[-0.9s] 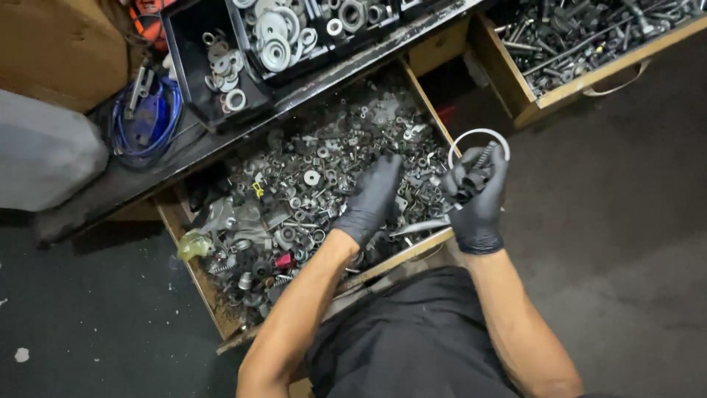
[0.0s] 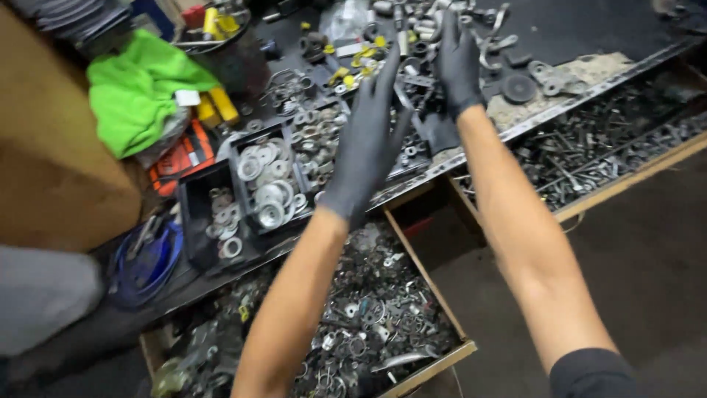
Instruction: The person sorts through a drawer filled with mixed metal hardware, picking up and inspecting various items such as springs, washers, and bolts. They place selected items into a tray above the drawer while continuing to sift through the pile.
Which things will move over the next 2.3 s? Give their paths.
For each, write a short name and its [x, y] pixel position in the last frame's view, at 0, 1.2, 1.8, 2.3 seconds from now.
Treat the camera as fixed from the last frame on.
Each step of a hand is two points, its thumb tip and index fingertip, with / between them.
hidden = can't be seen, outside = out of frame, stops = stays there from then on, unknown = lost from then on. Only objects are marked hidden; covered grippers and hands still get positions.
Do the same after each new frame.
bunch of hardware with large metal ring and spring: [471, 46] [460, 103] stops
left hand: [406, 117]/[395, 55] [314, 366]/[304, 344] [292, 293]/[290, 280] [291, 291]/[289, 280]
right hand: [449, 15]/[436, 36] [373, 248]/[369, 240] [325, 307]/[321, 302] [316, 277]/[318, 269]

